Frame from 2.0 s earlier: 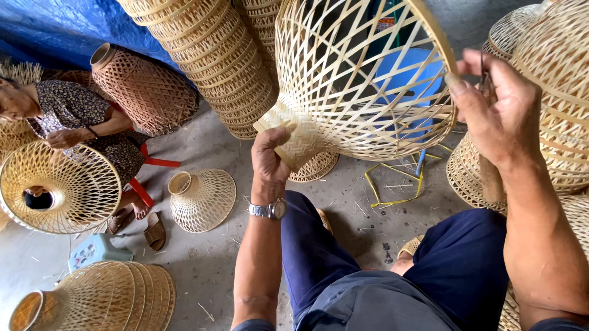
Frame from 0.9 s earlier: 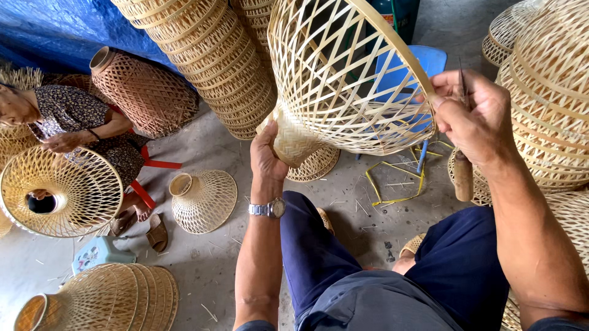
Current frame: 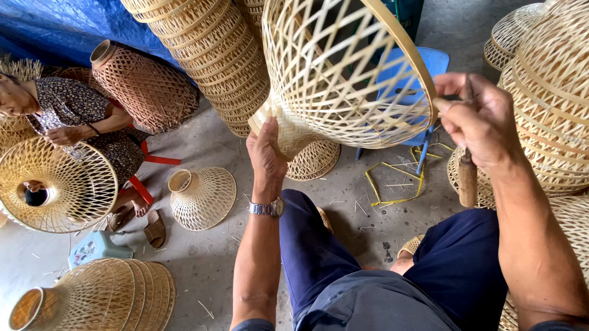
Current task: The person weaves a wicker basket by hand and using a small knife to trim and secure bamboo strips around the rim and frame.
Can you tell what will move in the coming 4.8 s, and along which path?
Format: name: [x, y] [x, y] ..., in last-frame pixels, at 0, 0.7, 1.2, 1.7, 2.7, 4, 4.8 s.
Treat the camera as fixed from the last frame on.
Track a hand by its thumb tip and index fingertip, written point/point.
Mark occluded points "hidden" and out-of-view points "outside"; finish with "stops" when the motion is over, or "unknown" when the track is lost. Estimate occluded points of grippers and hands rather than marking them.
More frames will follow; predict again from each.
bell-shaped woven bamboo basket: [339, 75] [357, 87] [358, 91] [361, 98] [366, 91] stops
small wooden-handled knife: [467, 143] [451, 146] [468, 153] [475, 155] [466, 135] [447, 127] [467, 122]
left hand: [268, 120]/[273, 110] [283, 80]/[284, 79] [291, 72]/[292, 67] [293, 73]/[295, 75] [289, 94]/[290, 89] [301, 88]/[299, 81] [293, 90]/[292, 86]
right hand: [440, 101]/[436, 89] [416, 102]/[427, 94] [398, 126]/[410, 85] [392, 133]/[385, 105] [433, 108]/[442, 103] [393, 126]/[397, 102] [425, 103]/[435, 92]

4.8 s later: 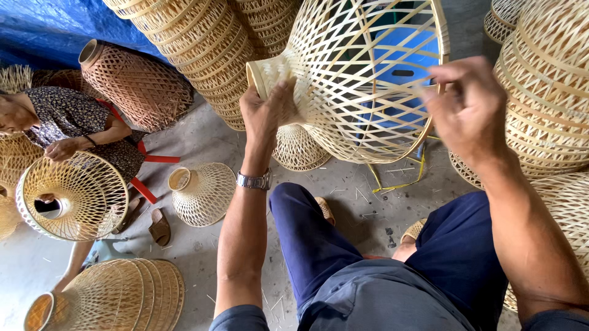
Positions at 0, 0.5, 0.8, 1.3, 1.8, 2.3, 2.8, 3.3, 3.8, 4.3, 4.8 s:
bell-shaped woven bamboo basket: [359, 81] [354, 73] [350, 73] [348, 74] [346, 73] [350, 77] [366, 84] [388, 132] [380, 148] [375, 139] [380, 131]
small wooden-handled knife: [465, 106] [461, 123] [455, 123] [450, 122] [456, 116] [455, 117] [472, 112] [457, 62] [476, 78] [437, 112] [419, 122]
left hand: [282, 83]/[281, 79] [279, 88]/[277, 77] [279, 89]/[276, 77] [278, 91]/[275, 78] [277, 96]/[274, 83] [281, 100]/[277, 88] [298, 130]/[305, 133] [364, 72]/[371, 46] [366, 90]/[373, 86] [355, 82]/[361, 77] [353, 89]/[351, 79]
right hand: [420, 88]/[429, 76] [440, 84]/[431, 78] [439, 82]/[428, 80] [433, 82]/[423, 81] [436, 68]/[428, 70] [431, 77]/[429, 80] [427, 78]/[428, 77] [430, 85]/[426, 73] [429, 83]/[433, 81] [398, 106]/[402, 103] [388, 119]/[397, 116]

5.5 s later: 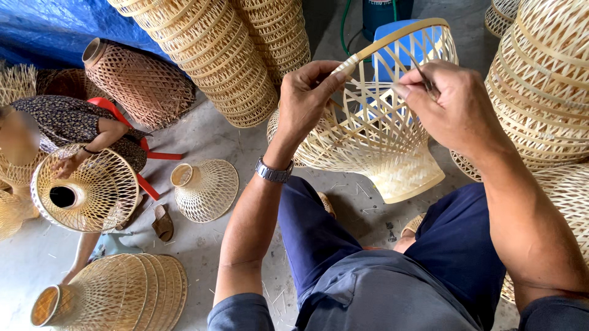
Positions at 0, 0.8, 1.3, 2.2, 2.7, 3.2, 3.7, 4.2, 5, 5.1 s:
bell-shaped woven bamboo basket: [379, 121] [383, 135] [383, 139] [392, 136] [392, 136] [385, 144] [364, 144] [371, 153] [376, 141] [376, 143]
small wooden-handled knife: [434, 94] [426, 104] [420, 75] [424, 73] [422, 76] [427, 73] [431, 46] [433, 81] [460, 103] [460, 104]
left hand: [344, 74]/[346, 67] [349, 84]/[355, 79] [353, 101]/[350, 88] [355, 105]/[355, 89] [362, 111]/[361, 103] [362, 114]/[358, 105] [353, 116]/[351, 103] [335, 115]/[341, 96] [370, 108]/[367, 88] [365, 107]/[365, 90]
right hand: [396, 92]/[401, 94] [372, 82]/[377, 68] [385, 86]/[390, 62] [390, 88]/[398, 63] [389, 91]/[395, 70] [389, 85]/[390, 67] [399, 65]/[410, 72] [401, 96]/[402, 87] [387, 97]/[401, 89] [387, 97]/[401, 90]

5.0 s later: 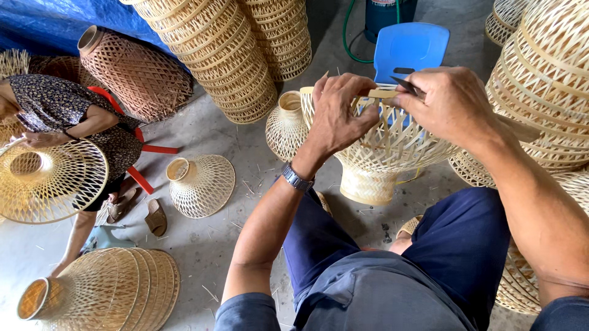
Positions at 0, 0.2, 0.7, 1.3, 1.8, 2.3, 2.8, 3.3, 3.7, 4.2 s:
bell-shaped woven bamboo basket: [379, 143] [379, 145] [381, 147] [377, 153] [382, 167] [382, 163] [382, 166] [382, 166] [384, 164] [376, 161]
small wooden-handled knife: [465, 109] [465, 109] [464, 109] [436, 96] [441, 114] [432, 111] [436, 114] [434, 111] [434, 109] [432, 100]
left hand: [375, 109]/[373, 89] [370, 108]/[371, 91] [371, 107]/[378, 84] [371, 115]/[376, 93] [374, 129]/[376, 70] [373, 131]/[383, 74] [372, 128]/[378, 78] [364, 129]/[372, 90] [368, 131]/[377, 91] [363, 110]/[372, 85]
right hand: [393, 99]/[406, 92] [393, 99]/[406, 93] [393, 103]/[408, 96] [402, 105]/[406, 93] [387, 106]/[392, 108] [390, 111]/[395, 113] [391, 118]/[386, 111] [391, 119]/[388, 111] [392, 118]/[392, 113] [395, 112]/[390, 99]

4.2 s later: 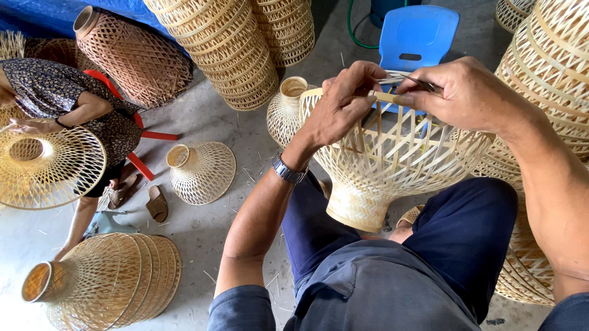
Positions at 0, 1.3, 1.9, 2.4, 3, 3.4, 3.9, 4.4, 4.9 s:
bell-shaped woven bamboo basket: [382, 154] [379, 141] [390, 114] [379, 60] [371, 62] [367, 55] [367, 57] [362, 55] [361, 46]
small wooden-handled knife: [442, 92] [465, 95] [493, 91] [478, 112] [492, 103] [478, 99] [473, 87] [474, 98] [472, 93]
left hand: [370, 102]/[381, 75] [384, 86]/[386, 80] [294, 110]/[275, 99] [303, 96]/[311, 95] [292, 86]/[298, 82] [285, 78]/[293, 76] [283, 72]/[289, 67] [279, 76]/[287, 70] [282, 77]/[287, 71]
right hand: [403, 104]/[399, 90] [395, 104]/[411, 87] [455, 92]/[453, 88] [449, 91]/[448, 93] [455, 69]/[465, 48] [444, 67]/[444, 60] [413, 74]/[431, 58] [456, 49]/[454, 45] [454, 50]/[449, 52]

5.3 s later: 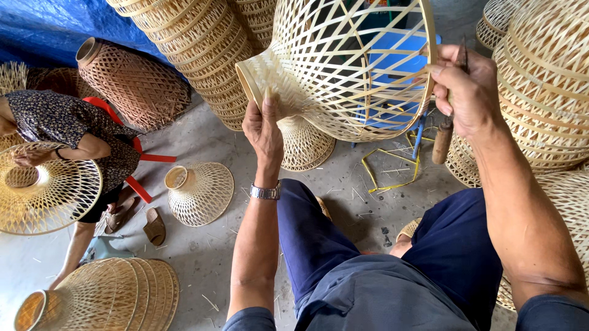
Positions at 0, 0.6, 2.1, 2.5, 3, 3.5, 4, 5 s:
bell-shaped woven bamboo basket: [342, 66] [345, 73] [350, 77] [348, 72] [348, 74] [345, 74] [346, 74] [361, 83]
small wooden-handled knife: [451, 103] [449, 109] [450, 99] [438, 110] [423, 110] [420, 109] [423, 116] [465, 112]
left hand: [268, 100]/[273, 92] [267, 102]/[275, 97] [275, 108]/[278, 97] [280, 108]/[281, 97] [287, 112]/[290, 108] [286, 115]/[289, 116] [288, 116]/[291, 113] [288, 18]/[283, 39]
right hand: [433, 72]/[426, 64] [428, 76]/[421, 68] [420, 59]/[427, 76] [401, 82]/[408, 83] [388, 94]/[396, 85] [394, 95]/[401, 81] [393, 96]/[397, 89] [396, 145]/[391, 96]

